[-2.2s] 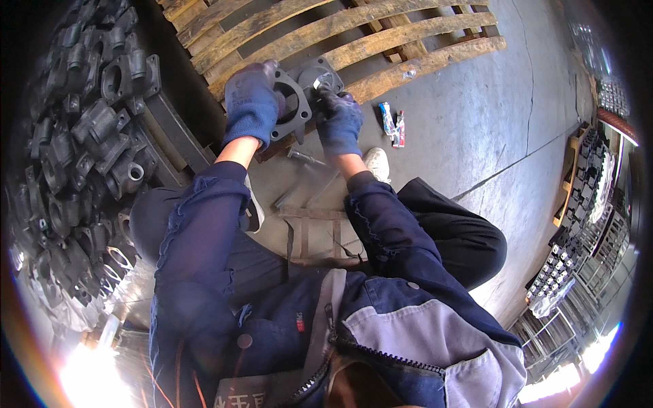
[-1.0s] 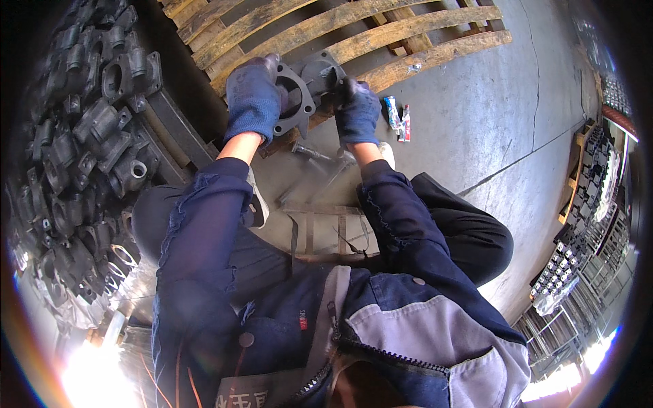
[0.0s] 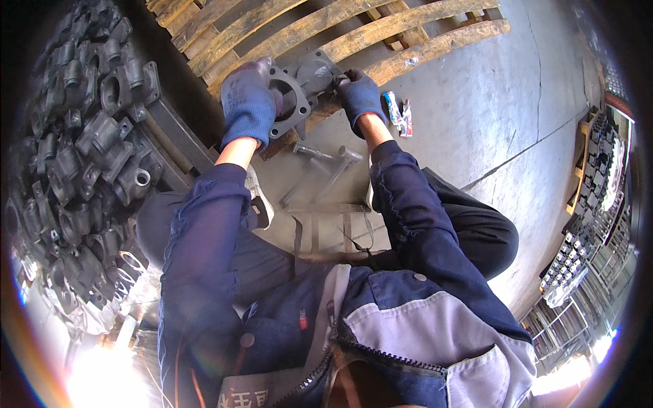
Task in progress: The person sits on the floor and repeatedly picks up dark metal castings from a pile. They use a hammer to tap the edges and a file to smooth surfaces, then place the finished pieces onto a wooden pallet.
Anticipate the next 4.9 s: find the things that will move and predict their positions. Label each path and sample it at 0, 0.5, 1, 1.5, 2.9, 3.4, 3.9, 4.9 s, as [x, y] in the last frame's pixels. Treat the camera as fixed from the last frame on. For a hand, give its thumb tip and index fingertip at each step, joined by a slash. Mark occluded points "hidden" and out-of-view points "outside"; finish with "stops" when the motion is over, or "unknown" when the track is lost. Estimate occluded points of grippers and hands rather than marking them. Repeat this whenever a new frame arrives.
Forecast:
small flat metal scraper: [336, 82] [334, 78] hidden hidden hidden [327, 72] [312, 85] [322, 75]
left hand: [269, 93]/[265, 60] [269, 92]/[266, 61] [268, 91]/[266, 61] [271, 90]/[266, 63] [271, 88]/[267, 62] [273, 91]/[267, 64] [268, 78]/[266, 66] [267, 75]/[262, 69]
right hand: [343, 78]/[345, 76] [341, 82]/[344, 78] [337, 81]/[341, 79] [339, 77]/[344, 81] [336, 94]/[335, 87] [333, 90]/[332, 86] [320, 101]/[319, 97] [333, 90]/[331, 89]

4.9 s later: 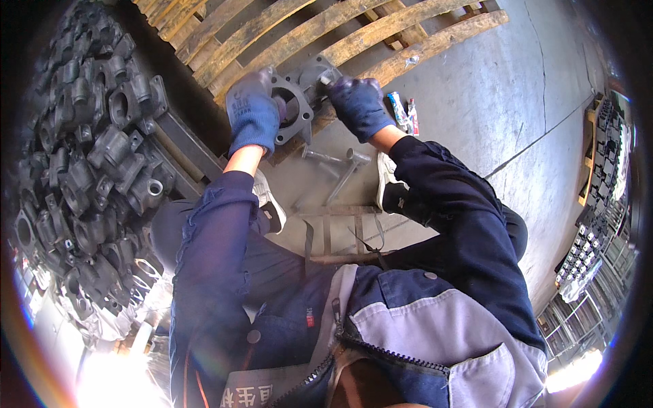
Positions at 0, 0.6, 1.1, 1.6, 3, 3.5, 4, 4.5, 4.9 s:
dark metal flanged casting: [300, 96] [302, 96] [301, 117] stops
small flat metal scraper: [325, 80] [318, 89] [349, 64] hidden hidden [363, 62] [367, 65] stops
left hand: [271, 84]/[266, 77] [277, 89]/[269, 78] [287, 137]/[270, 129] [295, 136]/[274, 120] [301, 140]/[272, 128] [253, 135]/[251, 137] [282, 110]/[270, 120] [272, 109]/[264, 119] [288, 111]/[288, 123]
right hand: [337, 94]/[335, 93] [336, 103]/[333, 99] [357, 77]/[358, 70] [323, 100]/[321, 91] [340, 96]/[333, 90] [366, 69]/[373, 66] [363, 84]/[369, 90] [351, 109]/[348, 122] [341, 108]/[335, 119]

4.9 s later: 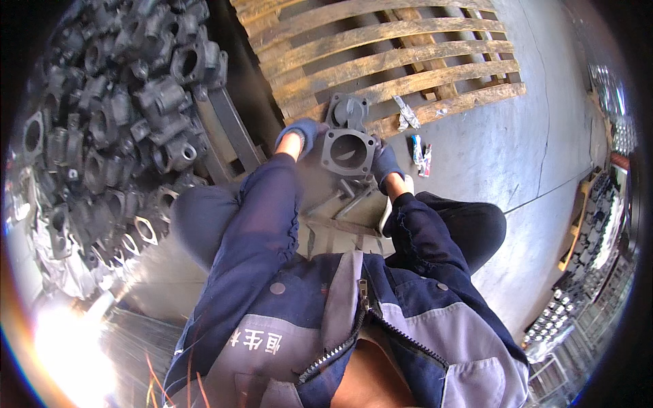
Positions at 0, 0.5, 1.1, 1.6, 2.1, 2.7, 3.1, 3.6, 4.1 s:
dark metal flanged casting: [347, 136] [356, 65] [407, 77] [416, 73] [406, 56] [436, 56] [440, 62] [414, 60] [421, 64]
left hand: [332, 126]/[327, 137] [274, 68]/[269, 28] [234, 49]/[227, 15] outside outside [282, 4]/outside [318, 15]/[324, 9] [317, 20]/[338, 30] [327, 18]/[334, 20]
right hand: [379, 138]/[369, 146] [394, 61]/[373, 72] [419, 79]/[419, 80] [434, 59]/[401, 69] [410, 55]/[389, 62] [447, 60]/[431, 69] [447, 65]/[438, 75] [444, 54]/[431, 53] [443, 49]/[417, 52]

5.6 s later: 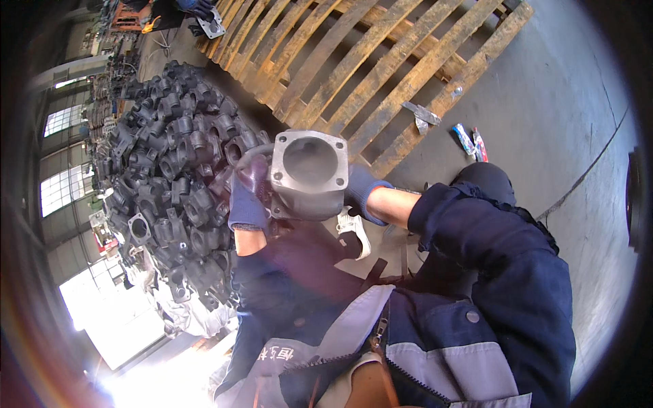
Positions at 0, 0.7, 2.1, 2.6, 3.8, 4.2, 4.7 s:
dark metal flanged casting: [308, 175] [301, 178] [296, 138] [314, 113] [294, 109] [279, 100] [238, 144]
left hand: [265, 159]/[270, 152] [257, 161]/[265, 148] [257, 153]/[242, 147] [241, 135]/[252, 102] [192, 159]/[248, 123] [227, 146]/[233, 118] [242, 143]/[234, 123]
right hand: [320, 181]/[322, 181] [318, 181]/[319, 180] [330, 110]/[339, 123] [362, 69]/[345, 79] [364, 54]/[345, 61] [335, 86]/[327, 75] [264, 197]/[271, 127]

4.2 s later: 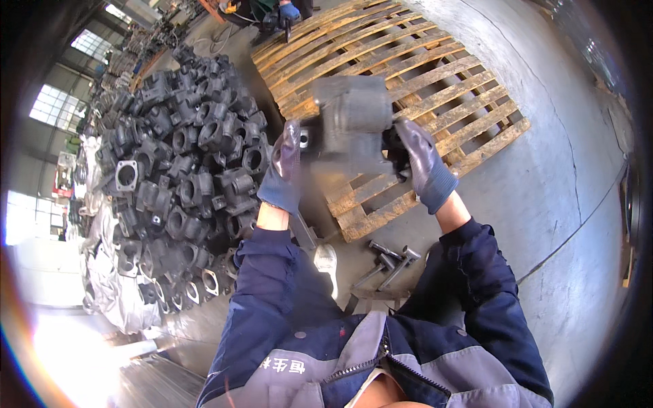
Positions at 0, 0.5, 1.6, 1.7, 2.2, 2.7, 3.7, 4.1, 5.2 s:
dark metal flanged casting: [348, 124] [307, 137] [344, 152] [354, 158] [370, 192] [350, 210] [361, 199] [363, 212] [370, 199]
steel hammer with cylindrical head: [399, 267] [399, 267] [399, 267] [399, 267] [399, 267] [399, 267] [399, 267] [399, 265] [405, 204]
left hand: [281, 139]/[290, 123] [295, 144]/[294, 126] [310, 141]/[314, 126] [306, 133]/[318, 133] [342, 158]/[351, 164] [333, 186]/[334, 186] [357, 211]/[354, 191] [354, 214]/[355, 204] [359, 204]/[346, 183]
right hand: [404, 129]/[391, 123] [335, 174]/[357, 133] [396, 125]/[381, 125] [400, 123]/[386, 133] [398, 169]/[403, 193] [383, 208]/[378, 215] [398, 275]/[399, 272] [389, 266]/[390, 271] [406, 213]/[393, 225]

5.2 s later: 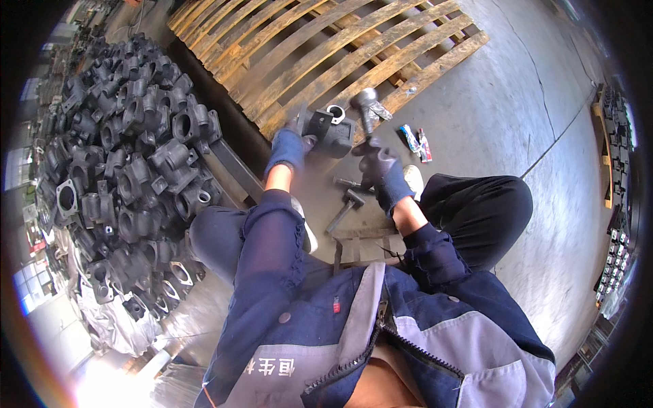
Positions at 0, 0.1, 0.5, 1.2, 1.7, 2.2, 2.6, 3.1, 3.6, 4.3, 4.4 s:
steel hammer with cylindrical head: [368, 124] [380, 124] [361, 132] [372, 123] [346, 132] [372, 103] [404, 55] [371, 65] [358, 68] [379, 71] [372, 73]
right hand: [370, 138]/[358, 154] [367, 144]/[358, 159] [365, 142]/[353, 159] [365, 146]/[357, 160] [354, 142]/[350, 161] [365, 126]/[359, 136] [382, 56]/[370, 64] [342, 72]/[338, 73] [340, 79]/[337, 76] [353, 80]/[350, 79] [356, 78]/[350, 85]

